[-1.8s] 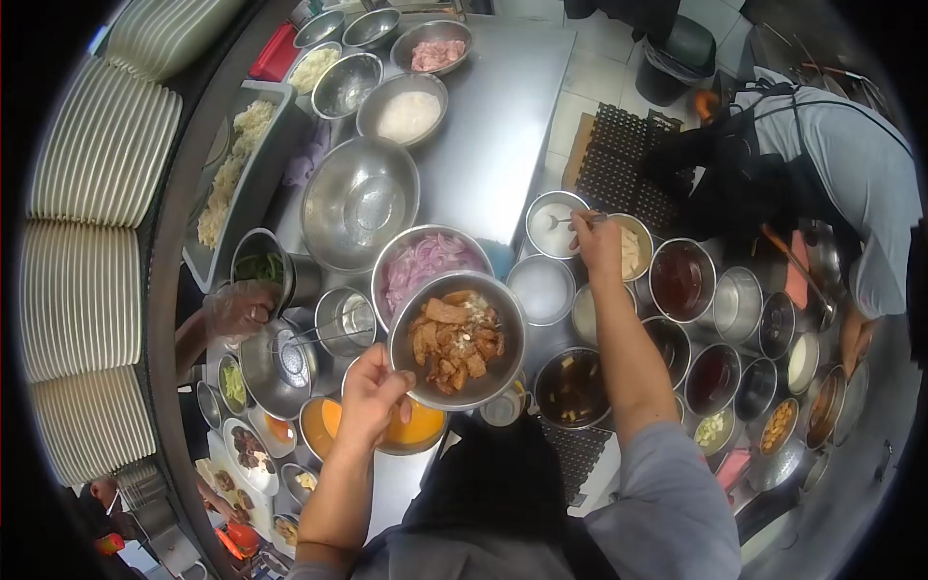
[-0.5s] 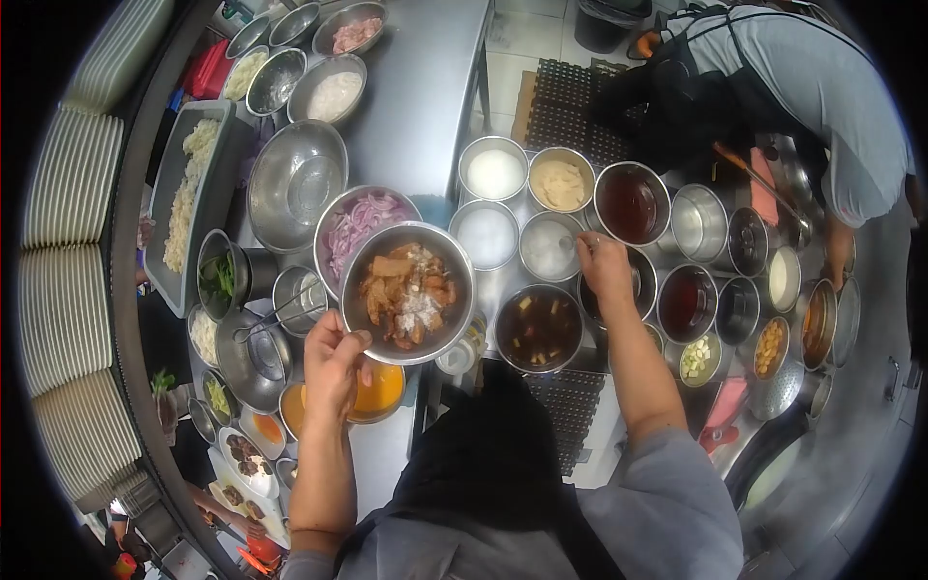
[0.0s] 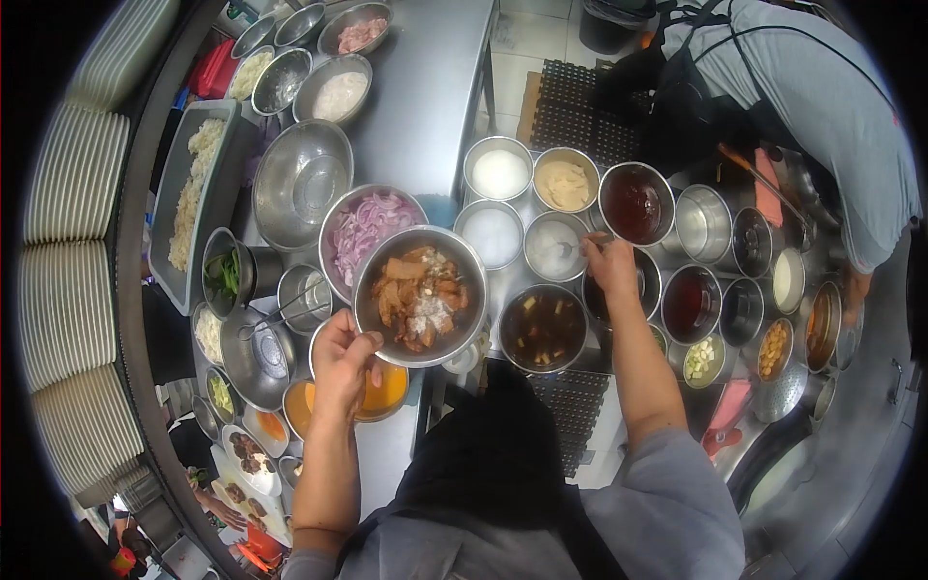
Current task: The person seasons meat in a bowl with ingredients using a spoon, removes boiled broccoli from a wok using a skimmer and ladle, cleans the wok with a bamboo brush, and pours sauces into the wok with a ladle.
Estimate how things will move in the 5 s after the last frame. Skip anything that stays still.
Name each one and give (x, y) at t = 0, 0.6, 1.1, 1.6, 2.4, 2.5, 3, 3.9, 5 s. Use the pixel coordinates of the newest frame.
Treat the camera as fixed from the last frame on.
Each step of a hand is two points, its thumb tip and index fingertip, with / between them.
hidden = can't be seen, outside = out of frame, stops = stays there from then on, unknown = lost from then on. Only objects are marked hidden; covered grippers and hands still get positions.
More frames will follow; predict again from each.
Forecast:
steel bowl of meat: (420, 297) (437, 289) (436, 289) (410, 289) (412, 297) (403, 302) (409, 306) (328, 363) (536, 471)
metal spoon: (580, 242) (605, 237) (549, 171) (505, 165) (584, 171) (591, 174) (585, 178) hidden (483, 231)
left hand: (377, 332)/(366, 334) (396, 321)/(386, 322) (393, 322)/(384, 321) (371, 326)/(363, 322) (371, 332)/(361, 333) (363, 340)/(355, 340) (368, 343)/(358, 343) (300, 409)/(297, 391) (497, 496)/(488, 495)
right hand: (586, 239)/(585, 238) (621, 232)/(615, 227) (558, 168)/(554, 167) (507, 155)/(509, 163) (594, 168)/(593, 165) (595, 167)/(595, 164) (597, 170)/(595, 172) (464, 232)/(464, 225) (770, 320)/(770, 313)

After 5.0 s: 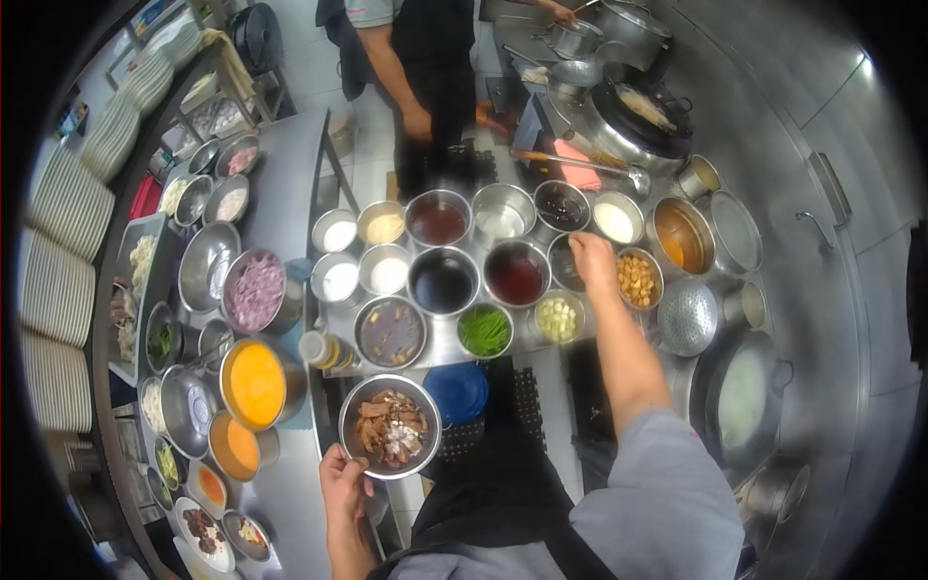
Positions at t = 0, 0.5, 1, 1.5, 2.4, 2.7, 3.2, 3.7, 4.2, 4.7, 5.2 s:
steel bowl of meat: (390, 426) (474, 278) (532, 208) (553, 207) (455, 268) (510, 272) (658, 391) (660, 366) (658, 343) (658, 343) (672, 365)
metal sauce spoon: (566, 212) (562, 186) (625, 165) (615, 188) (543, 202) (562, 205) hidden hidden hidden hidden hidden
handful of chopped scallion pieces: hidden hidden hidden hidden hidden hidden hidden (555, 315) (547, 317) (669, 333) (688, 359)
left hand: (362, 456)/(353, 455) (459, 284)/(454, 282) (518, 210)/(513, 211) (536, 211)/(529, 212) (442, 288)/(436, 284) (492, 297)/(485, 297) (576, 344)/(571, 339) (563, 319)/(562, 316) (558, 322)/(551, 318) (654, 316)/(660, 305) (638, 279)/(638, 271)
right hand: (573, 236)/(574, 233) (558, 185)/(560, 183) (642, 165)/(639, 168) (619, 193)/(612, 190) (541, 207)/(536, 201) (567, 283)/(563, 282) (663, 420)/(659, 415) (679, 387)/(676, 390) (681, 360)/(681, 366) (681, 359)/(681, 366) (691, 385)/(691, 392)

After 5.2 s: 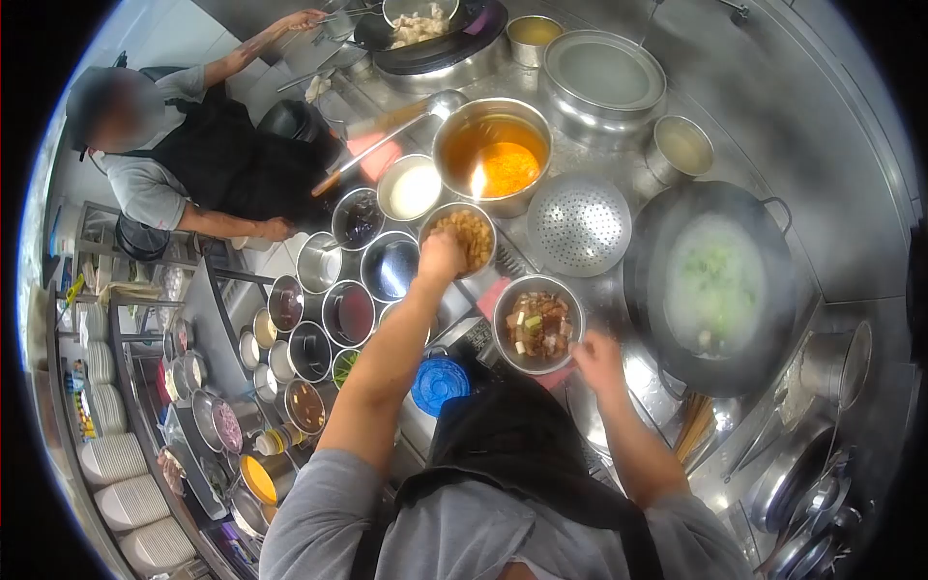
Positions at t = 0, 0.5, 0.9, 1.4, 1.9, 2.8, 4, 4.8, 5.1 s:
steel bowl of meat: (538, 323) (514, 324) (414, 431) (345, 540) (318, 551) stops
handful of chopped scallion pieces: (532, 322) (505, 326) (397, 445) (344, 550) (316, 560) hidden hidden hidden hidden
left hand: (457, 240)/(454, 231) (483, 299)/(482, 284) (379, 443)/(373, 438) (353, 560)/(353, 563) (357, 529)/(360, 522) (427, 518)/(423, 508) (390, 547)/(388, 539) (412, 319)/(406, 311) (407, 320)/(401, 314)
right hand: (572, 342)/(581, 347) (548, 338)/(557, 342) (447, 430)/(454, 432) (385, 518)/(386, 510) (435, 488)/(444, 481) (651, 498)/(660, 486) (530, 512)/(537, 508) (577, 465)/(580, 462) (587, 446)/(593, 438)

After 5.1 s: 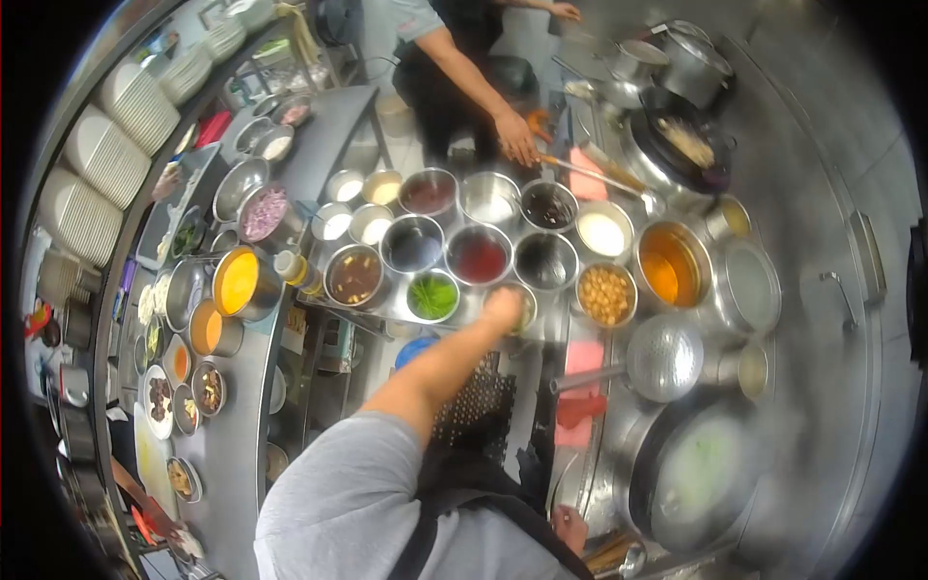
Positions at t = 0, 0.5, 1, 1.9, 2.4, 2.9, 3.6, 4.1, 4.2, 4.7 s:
left hand: (520, 306)/(517, 297) (506, 290)/(510, 291) (295, 380)/(298, 374) (199, 393)/(199, 387) (194, 451)/(183, 446) (183, 479)/(180, 479) (540, 341)/(545, 330) (617, 291)/(619, 284) (610, 289)/(614, 283) (519, 302)/(517, 300)
right hand: (557, 506)/(561, 504) (547, 500)/(551, 498) (471, 460)/(476, 458) (462, 459)/(469, 459) (483, 477)/(490, 477) (432, 469)/(438, 466) (500, 487)/(510, 481) (550, 488)/(555, 483) (550, 485)/(554, 480) (531, 471)/(535, 464)

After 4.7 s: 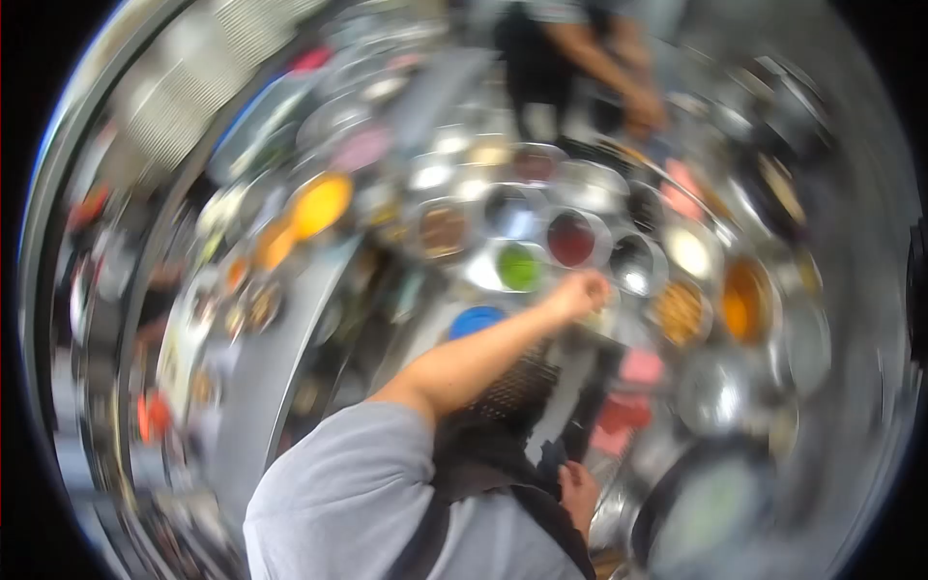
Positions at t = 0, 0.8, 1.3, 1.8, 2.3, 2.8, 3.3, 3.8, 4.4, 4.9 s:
steel pot with blue plastic cover: (477, 326) (477, 326) (477, 326) (477, 326) (479, 347) (395, 384) (383, 361) (377, 353) (367, 356) (367, 356)
left hand: (605, 295)/(603, 293) (195, 372)/(185, 371) (287, 321)/(292, 316) (275, 323)/(281, 315) (278, 326)/(282, 313) (288, 324)/(288, 315) (286, 325)/(285, 314) (289, 323)/(287, 313) stops
right hand: (564, 466)/(568, 460) (426, 395)/(439, 388) (420, 397)/(431, 407) (447, 377)/(456, 382) (464, 373)/(470, 373) (428, 403)/(429, 398) (408, 380)/(407, 379) (395, 377)/(397, 371) (329, 328)/(331, 333) (333, 311)/(339, 310)

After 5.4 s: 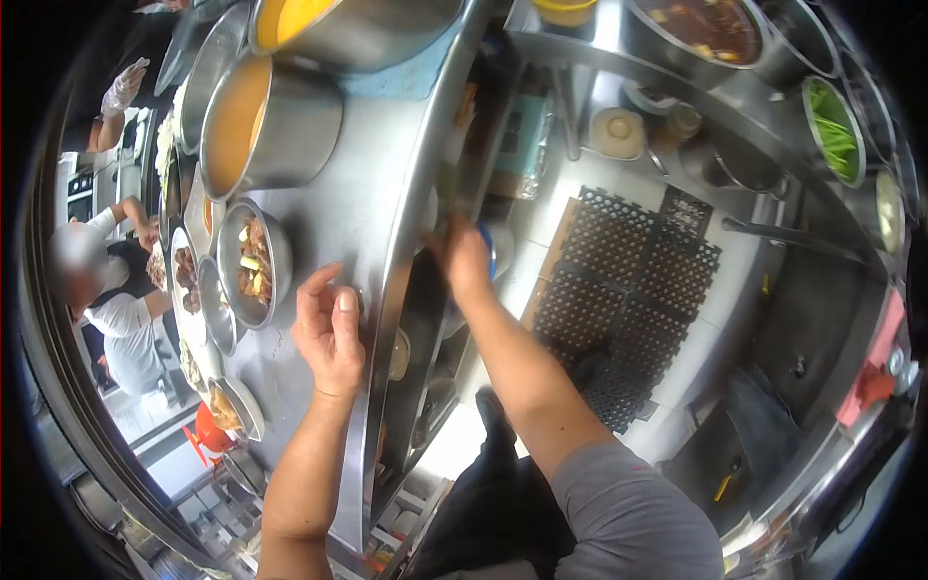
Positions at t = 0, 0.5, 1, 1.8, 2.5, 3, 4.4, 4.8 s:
left hand: (344, 291)/(334, 264) (351, 282)/(349, 256) (661, 345)/(659, 312) unknown
right hand: (427, 228)/(451, 216) (566, 442)/(575, 438) (679, 574)/outside outside unknown

